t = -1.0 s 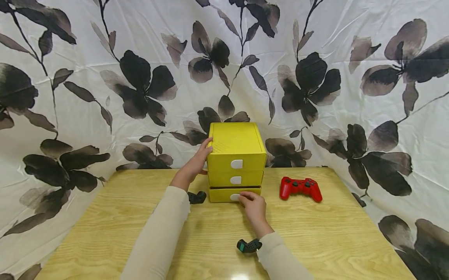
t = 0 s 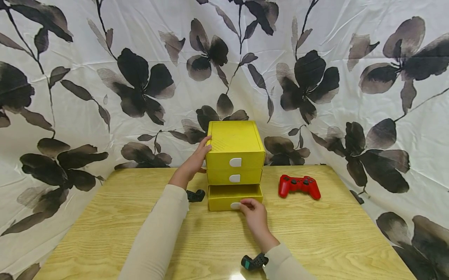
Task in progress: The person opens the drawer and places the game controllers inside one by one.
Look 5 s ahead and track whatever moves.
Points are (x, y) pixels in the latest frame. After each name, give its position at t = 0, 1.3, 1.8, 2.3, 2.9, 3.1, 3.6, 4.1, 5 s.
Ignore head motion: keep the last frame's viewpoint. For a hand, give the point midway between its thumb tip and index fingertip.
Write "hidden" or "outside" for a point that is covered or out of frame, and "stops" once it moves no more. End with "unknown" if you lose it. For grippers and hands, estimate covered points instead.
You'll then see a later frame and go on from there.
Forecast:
yellow drawer with white tab: (235, 203) (235, 216) stops
right hand: (233, 201) (233, 215) (235, 216) (239, 214) (246, 206) (249, 201) (259, 189) (269, 181) (280, 180)

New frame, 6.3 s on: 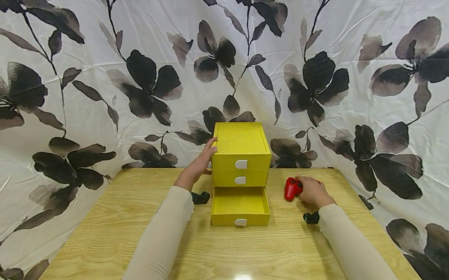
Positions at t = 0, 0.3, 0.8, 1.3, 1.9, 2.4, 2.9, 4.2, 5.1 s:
red game controller: (304, 188) (304, 189) (305, 193) (305, 194) (302, 193) (298, 189) (292, 187) (272, 188) (256, 189)
right hand: (290, 185) (290, 185) (293, 189) (295, 190) (291, 189) (286, 186) (281, 184) (261, 187) (246, 185)

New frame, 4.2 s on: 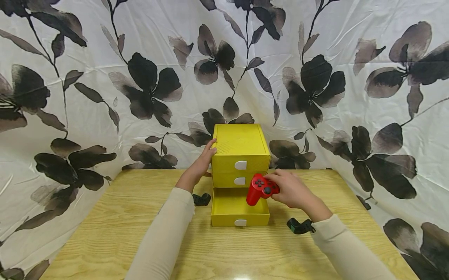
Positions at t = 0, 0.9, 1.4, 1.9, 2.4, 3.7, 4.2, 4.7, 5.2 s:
red game controller: (272, 188) (256, 189) (249, 188) (243, 190) (242, 193) (241, 200) stops
right hand: (260, 187) (246, 185) (239, 186) (233, 188) (231, 191) (231, 199) stops

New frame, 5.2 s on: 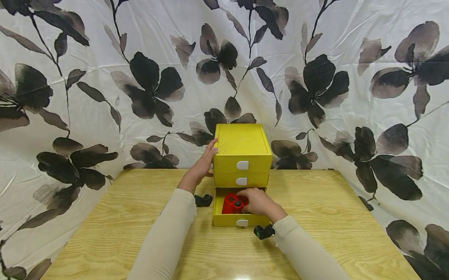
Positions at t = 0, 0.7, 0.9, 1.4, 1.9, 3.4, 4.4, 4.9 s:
right hand: (232, 202) (232, 200) (232, 199) (231, 199) (234, 201) (241, 217) (239, 220) (240, 216)

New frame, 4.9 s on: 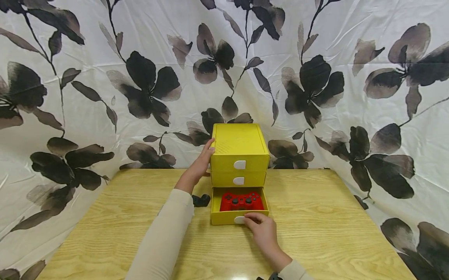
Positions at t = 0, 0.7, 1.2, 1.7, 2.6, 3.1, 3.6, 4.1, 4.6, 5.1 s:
yellow drawer with white tab: (239, 216) (239, 209) (238, 204) (238, 199) (238, 195) stops
right hand: (237, 215) (236, 208) (235, 202) (235, 197) (235, 192) stops

